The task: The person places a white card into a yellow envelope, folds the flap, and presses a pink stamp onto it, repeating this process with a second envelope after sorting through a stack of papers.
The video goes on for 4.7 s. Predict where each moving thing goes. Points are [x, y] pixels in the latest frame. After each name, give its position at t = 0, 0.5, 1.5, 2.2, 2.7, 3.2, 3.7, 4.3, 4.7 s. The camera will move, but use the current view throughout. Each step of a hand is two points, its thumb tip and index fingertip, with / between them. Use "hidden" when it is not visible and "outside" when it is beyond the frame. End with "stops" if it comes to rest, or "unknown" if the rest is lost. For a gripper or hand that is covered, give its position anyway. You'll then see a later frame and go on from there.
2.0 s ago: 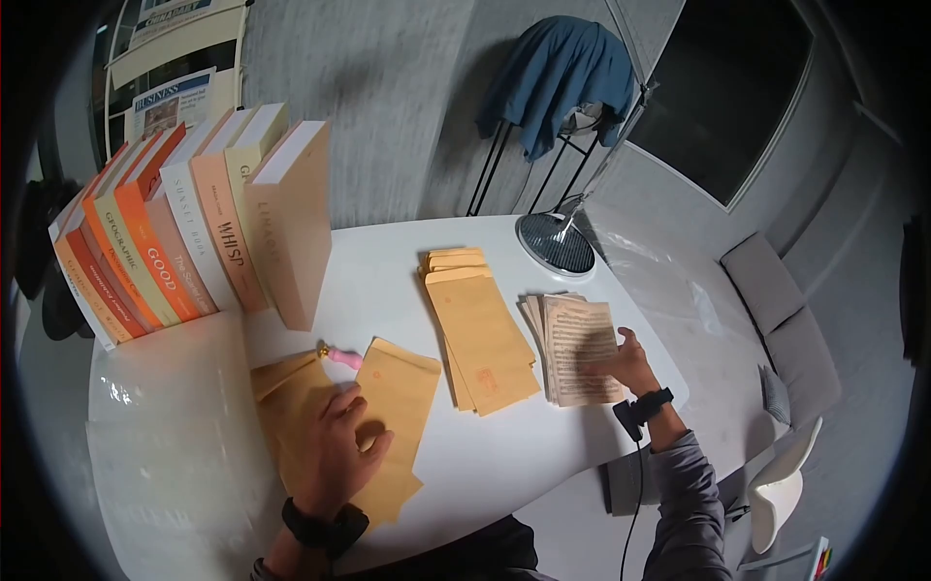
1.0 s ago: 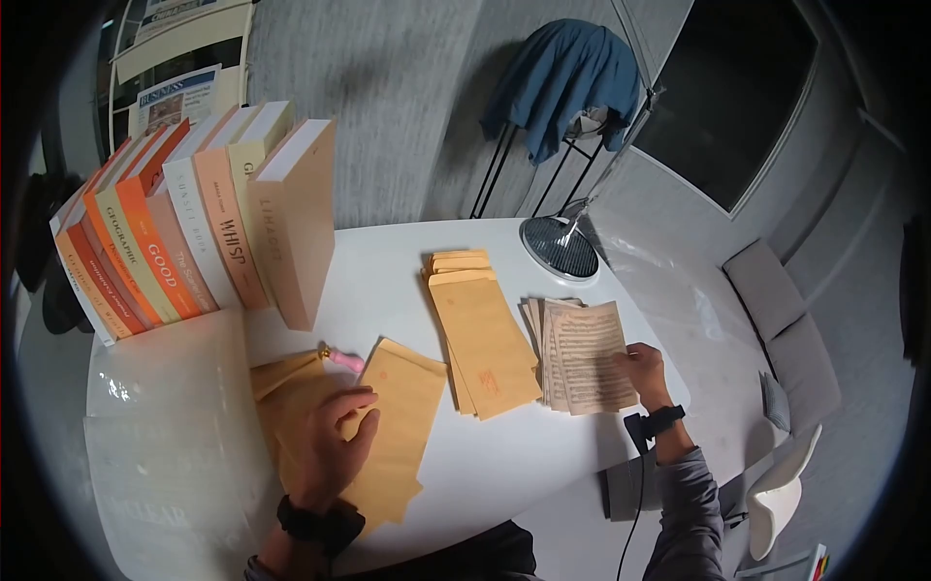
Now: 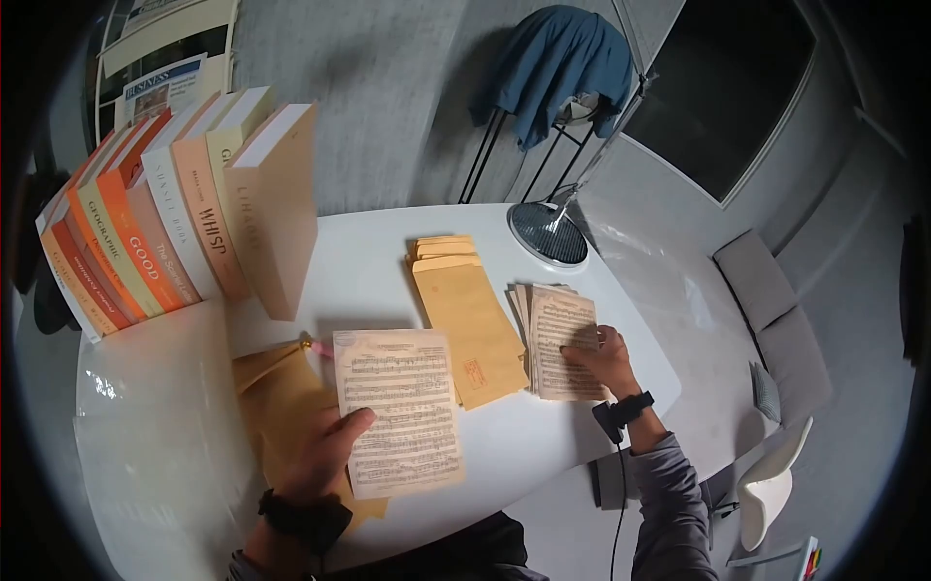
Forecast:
sheet music page with white back: [397, 411] [398, 413] [387, 403] [359, 375] [381, 368] [381, 377] [377, 387] [391, 400] [375, 384]
yellowed sheet music pages: [566, 343] [575, 339] [488, 357] [486, 311] [391, 360] [378, 374] [377, 383] [386, 397] [372, 381]
left hand: [370, 417]/[385, 408] [371, 416]/[386, 407] [363, 408]/[381, 400] [328, 390]/[346, 379] [326, 389]/[346, 391] [327, 401]/[344, 395] [345, 399]/[345, 385] [332, 395]/[335, 363] [343, 397]/[318, 349]
right hand: [568, 349]/[597, 328] [600, 339]/[600, 342] [525, 339]/[509, 330] [534, 330]/[523, 307] [440, 334]/[426, 323] [424, 343]/[410, 330] [411, 373]/[396, 355] [429, 364]/[424, 365] [432, 344]/[413, 332]

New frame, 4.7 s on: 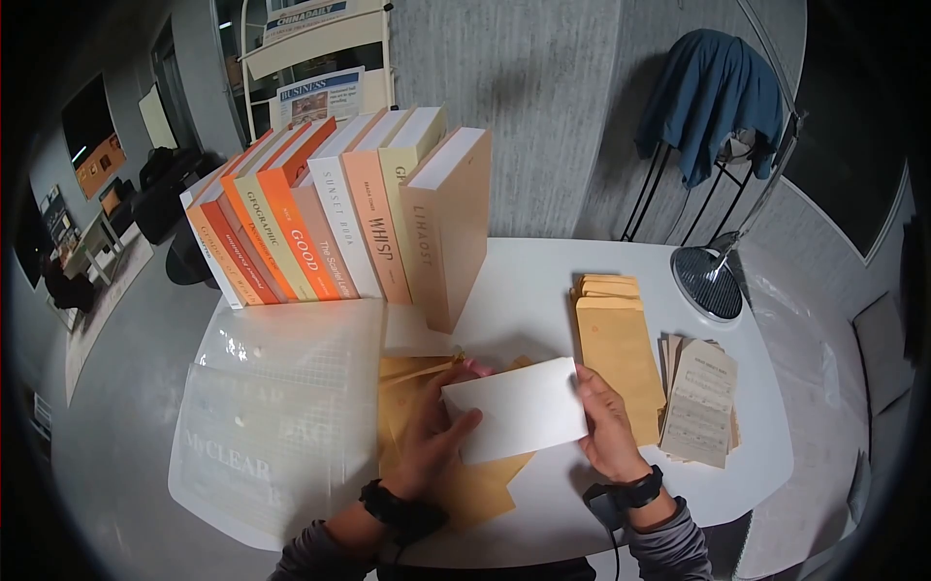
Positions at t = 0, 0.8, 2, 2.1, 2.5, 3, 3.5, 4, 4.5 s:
sheet music page with white back: [516, 411] [508, 409] [626, 350] [625, 349] [619, 351] [603, 355] [599, 359] [595, 364] [599, 371]
yellowed sheet music pages: [516, 411] [508, 409] [626, 350] [625, 349] [619, 351] [603, 355] [599, 359] [595, 364] [599, 371]
yellow envelope: [480, 465] [480, 465] [499, 430] [500, 432] [502, 434] [497, 437] [498, 440] [494, 444] [490, 443]
left hand: [482, 417]/[470, 368] [482, 417]/[451, 364] [544, 461]/[534, 381] [545, 461]/[535, 381] [545, 459]/[540, 378] [547, 456]/[538, 378] [548, 458]/[545, 380] [549, 459]/[544, 374] [540, 467]/[527, 378]
right hand: [581, 384]/[565, 369] [543, 424]/[529, 402] [632, 360]/[622, 354] [632, 360]/[620, 357] [625, 361]/[611, 362] [608, 365]/[603, 360] [605, 367]/[599, 360] [602, 372]/[599, 365] [607, 379]/[606, 379]

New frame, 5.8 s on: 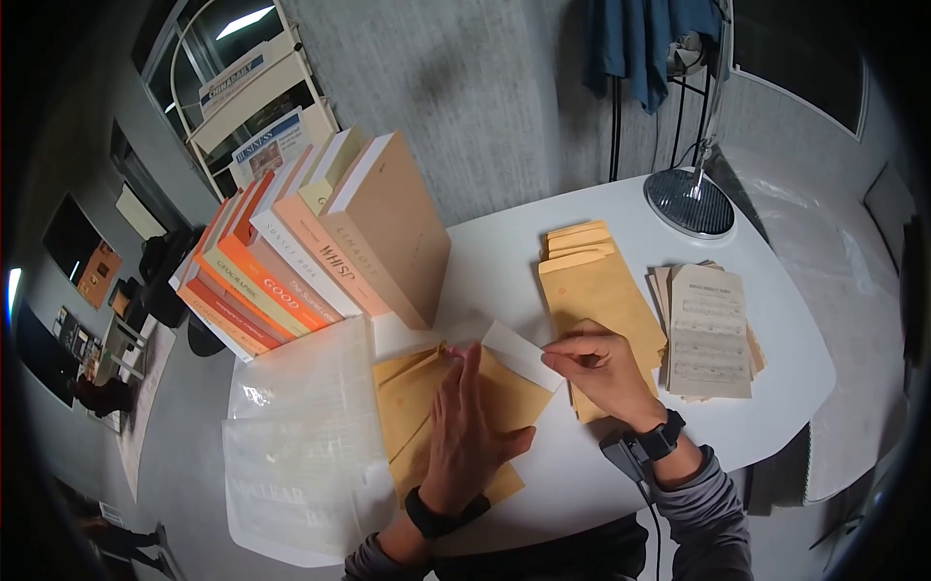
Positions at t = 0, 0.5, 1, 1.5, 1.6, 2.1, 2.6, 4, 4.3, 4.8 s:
yellow envelope: [477, 421] [478, 423] [479, 428] [489, 440] [490, 441] [506, 447] [500, 477] [449, 447] stops
pink stamp with brass base: [457, 350] [457, 350] [457, 350] [457, 350] [457, 350] hidden hidden [459, 335] [421, 372] [411, 399]
left hand: [527, 433]/[471, 349] [528, 435]/[481, 350] [512, 459]/[468, 372] [527, 475]/[507, 380] [525, 468]/[501, 377] [491, 406]/[468, 338] [464, 383]/[475, 375] [399, 393]/[402, 384] stops
right hand: [547, 362]/[546, 353] [537, 392]/[527, 389] [546, 390]/[531, 381] [550, 409]/[532, 398] [543, 401]/[524, 389] [549, 370]/[539, 363] [538, 384]/[529, 377] [463, 346]/[464, 334] [414, 369]/[419, 366] [404, 403]/[408, 393]

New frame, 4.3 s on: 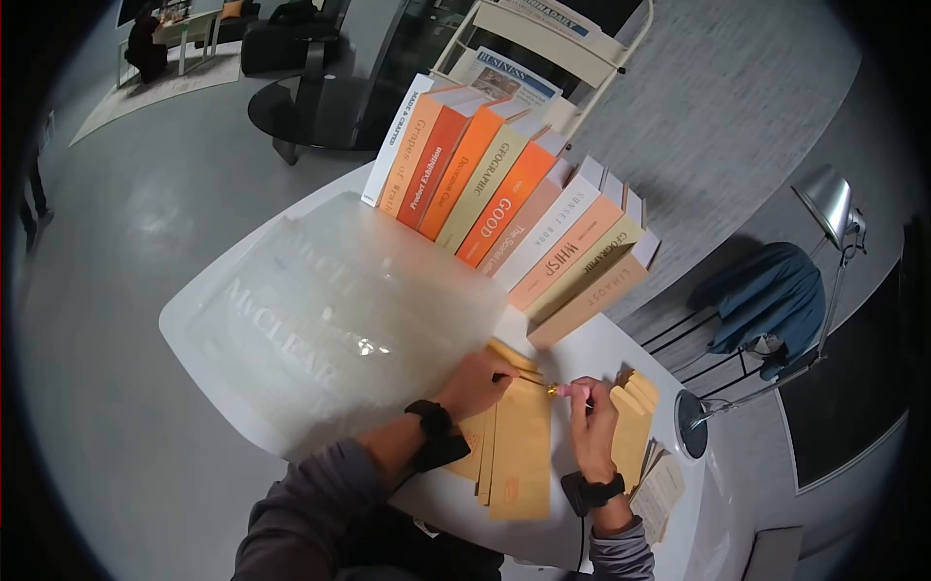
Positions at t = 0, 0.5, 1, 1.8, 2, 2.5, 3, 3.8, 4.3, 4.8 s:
yellow envelope: [521, 447] [522, 448] [522, 448] [531, 447] [531, 448] [512, 434] [518, 432] [525, 410] stops
small stack of yellow envelopes: [483, 436] [483, 436] [483, 436] [495, 432] [496, 427] [509, 428] [516, 430] [526, 409] [518, 407] [518, 407]
pink stamp with brass base: [567, 391] [527, 396] [542, 394] [578, 412] [578, 412] [578, 412] [578, 412] [579, 400] [599, 401] [607, 411]
left hand: [509, 377]/[515, 373] [510, 375]/[517, 373] [509, 375]/[515, 371] [511, 360]/[517, 353] [504, 368]/[504, 361] [524, 405]/[527, 380] [518, 503]/[544, 434] [515, 479]/[532, 433] [565, 464]/[580, 434] [581, 492]/[597, 479]
right hand: [575, 388]/[571, 387] [526, 396]/[530, 391] [539, 390]/[542, 387] [560, 443]/[573, 440] [552, 456]/[565, 455] [544, 439]/[546, 446] [551, 452]/[547, 459] [588, 415]/[587, 408] [608, 410]/[611, 405] [626, 422]/[638, 413]

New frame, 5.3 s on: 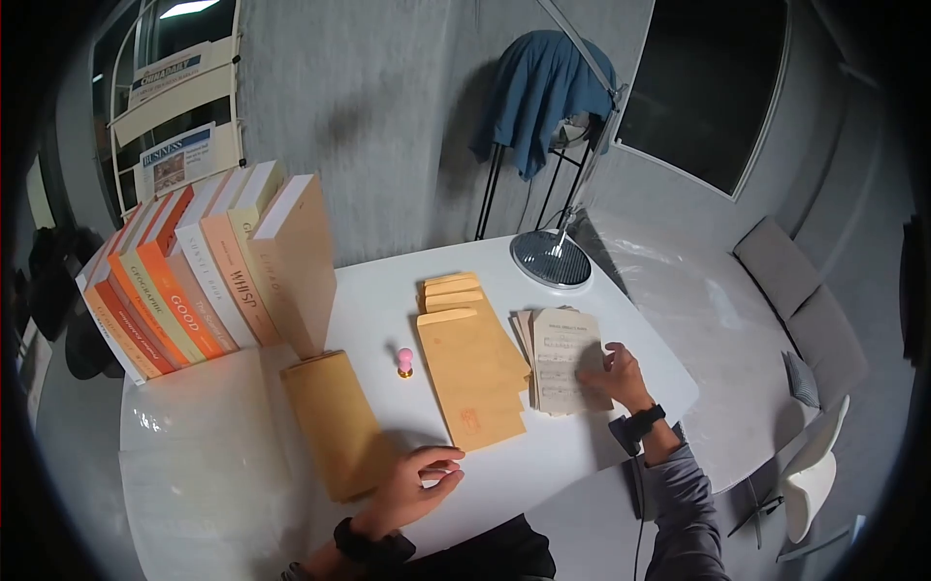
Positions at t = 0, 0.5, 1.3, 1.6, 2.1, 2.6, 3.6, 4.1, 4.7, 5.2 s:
pale titled sheet music page: [569, 360] [568, 359] [597, 349] [590, 353] [579, 368] [502, 451] [500, 454] [504, 469] [490, 489] [492, 494]
cream sheet music pages: hidden hidden hidden hidden hidden [578, 355] [599, 347] [540, 384] [498, 414] [494, 429]
left hand: [459, 474]/[461, 458] [456, 479]/[460, 468] [455, 480]/[459, 468] [454, 479]/[458, 467] [454, 464]/[462, 444] [475, 456]/[484, 450] [477, 458]/[487, 453] [488, 470]/[489, 440] [479, 465]/[481, 453] [483, 467]/[493, 449]
right hand: [583, 375]/[605, 352] [583, 355]/[601, 350] [630, 338]/[620, 337] [624, 344]/[622, 345] [619, 354]/[614, 353] [599, 344]/[614, 338] [629, 331]/[623, 330] [575, 365]/[569, 356] [552, 362]/[541, 351] [486, 414]/[480, 405]

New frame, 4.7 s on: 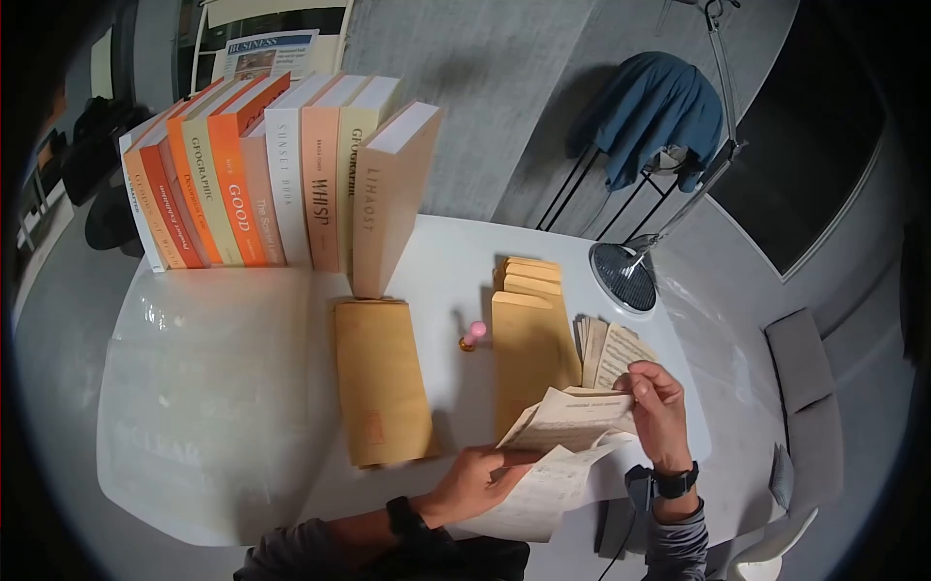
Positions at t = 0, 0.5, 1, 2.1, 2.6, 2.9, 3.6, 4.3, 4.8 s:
pale titled sheet music page: [531, 494] [529, 498] [528, 503] [536, 451] [535, 474] [548, 462] [556, 445] [557, 412] [579, 333]
cream sheet music pages: [575, 421] [568, 437] [566, 448] [547, 438] [542, 467] [552, 458] [557, 444] [559, 412] [582, 333]
left hand: [531, 467]/[535, 455] [529, 469]/[547, 454] [522, 475]/[552, 459] [512, 438]/[508, 407] [511, 449]/[515, 432] [523, 455]/[529, 445] [520, 456]/[516, 413] [527, 451]/[536, 455] [496, 423]/[491, 395]
right hand: [636, 384]/[628, 370] [571, 420]/[564, 408] [575, 437]/[557, 408] [572, 442]/[565, 421] [567, 450]/[557, 432] [565, 450]/[562, 428] [585, 437]/[586, 422] [591, 401]/[580, 395] [598, 341]/[586, 337]

